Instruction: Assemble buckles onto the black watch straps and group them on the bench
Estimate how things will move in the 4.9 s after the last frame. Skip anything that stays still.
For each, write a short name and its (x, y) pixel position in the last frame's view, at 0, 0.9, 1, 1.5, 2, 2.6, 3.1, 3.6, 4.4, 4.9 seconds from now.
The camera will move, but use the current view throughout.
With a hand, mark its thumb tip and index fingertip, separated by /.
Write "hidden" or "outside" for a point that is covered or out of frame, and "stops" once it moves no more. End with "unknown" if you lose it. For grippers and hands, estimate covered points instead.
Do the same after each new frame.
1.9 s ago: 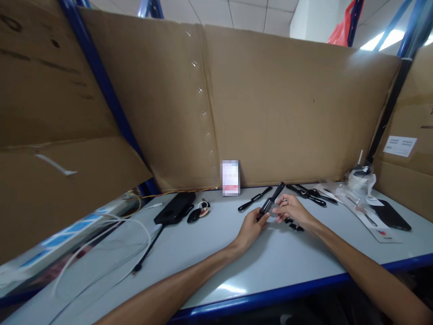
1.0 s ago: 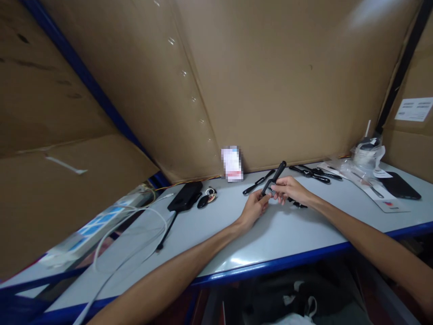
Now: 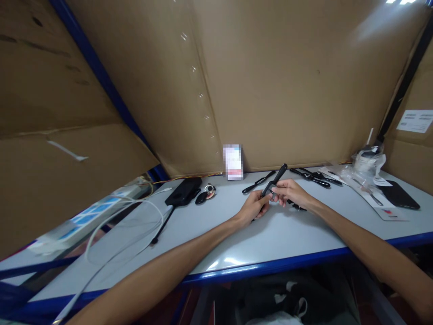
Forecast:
black watch strap: (272, 184) (262, 186) (262, 185) (263, 185) (264, 187) (268, 190) (269, 187) stops
square silver buckle plate: (271, 193) (266, 187) (266, 186) (266, 186) (267, 188) (271, 190) hidden hidden hidden hidden
small black buckle clasp: hidden (292, 197) (294, 195) (293, 192) (290, 194) (280, 183) (271, 189) stops
left hand: (276, 193)/(272, 201) (269, 188)/(266, 196) (269, 188)/(265, 196) (270, 188)/(266, 196) (270, 190)/(267, 198) (272, 195)/(270, 200) (276, 194)/(271, 200) stops
right hand: (268, 190)/(272, 195) (299, 196)/(294, 198) (301, 192)/(296, 194) (294, 199)/(293, 192) (289, 197)/(293, 190) (281, 182)/(287, 177) (270, 190)/(275, 186) (271, 190)/(275, 189) (307, 179)/(308, 181) (303, 190)/(302, 189)

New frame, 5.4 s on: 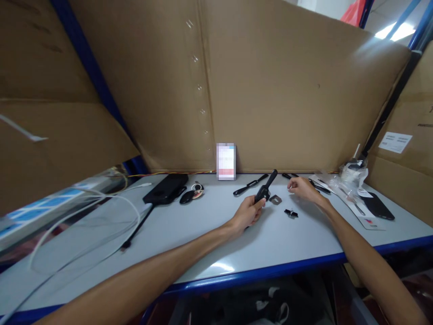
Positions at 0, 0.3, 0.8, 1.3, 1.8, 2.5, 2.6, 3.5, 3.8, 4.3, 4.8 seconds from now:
black watch strap: (264, 190) (261, 189) (258, 192) (258, 194) (258, 197) stops
left hand: (269, 198)/(262, 205) (266, 195)/(260, 202) (265, 196)/(260, 202) (266, 197)/(260, 203) (263, 199)/(260, 204) (261, 198)/(258, 203) (262, 200)/(261, 203) (263, 203)/(260, 205) stops
right hand: (290, 191)/(289, 190) (270, 187)/(270, 186) (269, 188)/(262, 190) (270, 193)/(263, 196) (270, 195)/(259, 197) (265, 195)/(260, 196) (264, 195)/(262, 196) (263, 196)/(266, 198) (264, 193)/(265, 195) (267, 193)/(269, 197) (265, 196)/(271, 200)

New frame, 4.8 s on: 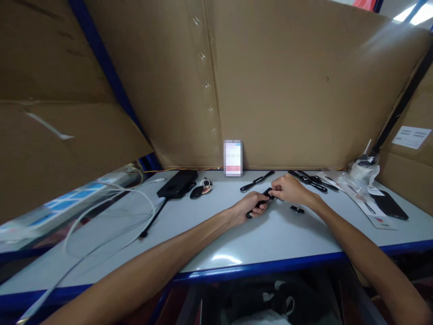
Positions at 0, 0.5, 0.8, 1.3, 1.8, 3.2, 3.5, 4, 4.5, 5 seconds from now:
left hand: (269, 200)/(266, 201) (269, 200)/(266, 201) (269, 200)/(265, 201) (269, 200)/(265, 200) (269, 200)/(265, 200) (269, 199)/(268, 201) (271, 197)/(266, 203) (269, 187)/(268, 203) (274, 196)/(266, 205) (273, 195)/(260, 206)
right hand: (271, 193)/(277, 196) (272, 194)/(271, 193) (270, 192)/(277, 195) (268, 190)/(280, 197) (266, 192)/(277, 199) (277, 201)/(272, 187) (274, 203)/(274, 193) (272, 201)/(276, 190) stops

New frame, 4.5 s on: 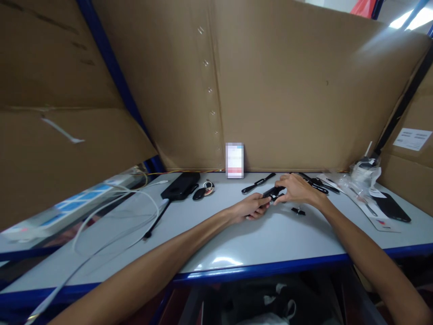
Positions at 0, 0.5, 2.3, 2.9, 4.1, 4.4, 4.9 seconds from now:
black watch strap: (269, 194) (269, 193) (268, 182) stops
small black buckle clasp: (273, 196) (273, 195) (269, 187) (268, 187) hidden hidden hidden
left hand: (274, 198)/(266, 207) (274, 197)/(260, 208) (270, 189)/(261, 199) stops
right hand: (273, 200)/(278, 191) (273, 203)/(277, 190) (273, 185)/(275, 189) (273, 188)/(275, 190) (269, 190)/(269, 193) stops

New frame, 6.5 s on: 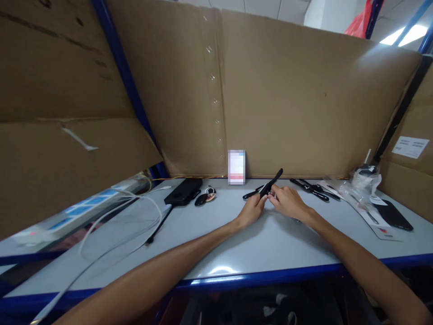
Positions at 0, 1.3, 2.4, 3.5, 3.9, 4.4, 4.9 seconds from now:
black watch strap: (267, 188) (269, 198) (268, 197) stops
left hand: (270, 195)/(263, 205) (271, 203)/(256, 210) stops
right hand: (270, 195)/(272, 195) (275, 206)/(281, 197) (267, 207)/(277, 195) (271, 200)/(276, 193) (277, 193)/(277, 195) (270, 201)/(275, 200) (269, 200)/(274, 200)

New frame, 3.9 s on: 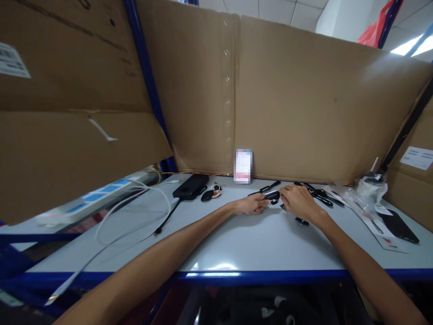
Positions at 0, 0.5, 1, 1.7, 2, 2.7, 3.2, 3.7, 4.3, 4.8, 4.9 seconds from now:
black watch strap: (273, 196) (272, 196) (272, 197) (273, 188) (277, 188) (318, 187) (311, 189) stops
left hand: (274, 202)/(260, 207) (274, 203)/(261, 208) (275, 203)/(260, 209) (272, 197)/(272, 203) (277, 196)/(268, 207) (264, 188)/(259, 197) (258, 196)/(258, 193) (264, 196)/(259, 198) (263, 195)/(260, 195) stops
right hand: (283, 196)/(282, 198) (275, 203)/(280, 202) (274, 202)/(278, 202) (275, 193)/(274, 202) (281, 180)/(284, 195) (307, 174)/(308, 185) (292, 194)/(296, 194) (289, 201)/(296, 201) (286, 210)/(289, 206) (286, 213)/(286, 203) (286, 214)/(285, 202)

